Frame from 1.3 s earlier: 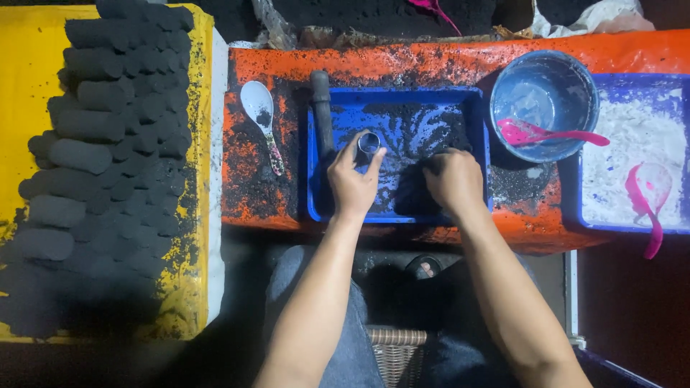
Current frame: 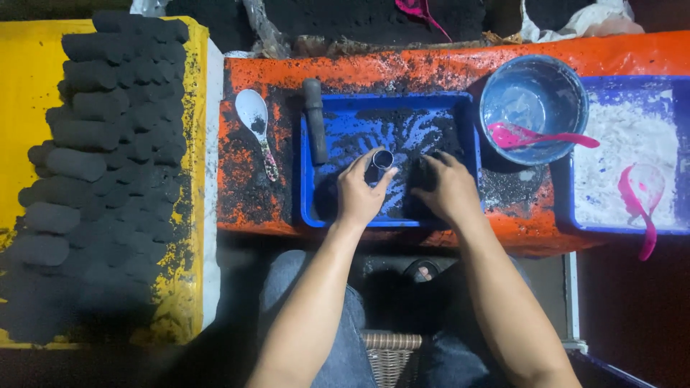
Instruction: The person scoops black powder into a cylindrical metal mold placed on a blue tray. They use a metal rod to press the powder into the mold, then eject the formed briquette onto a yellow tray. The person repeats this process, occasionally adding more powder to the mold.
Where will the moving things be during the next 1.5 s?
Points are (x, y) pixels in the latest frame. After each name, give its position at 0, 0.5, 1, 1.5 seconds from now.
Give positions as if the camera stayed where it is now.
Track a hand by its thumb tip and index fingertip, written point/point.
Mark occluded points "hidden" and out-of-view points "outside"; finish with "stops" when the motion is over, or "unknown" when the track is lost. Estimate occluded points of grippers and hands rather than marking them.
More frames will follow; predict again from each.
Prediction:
right hand: (417, 194)/(424, 157) (420, 186)/(412, 180) (426, 163)/(422, 154) (388, 161)/(379, 156)

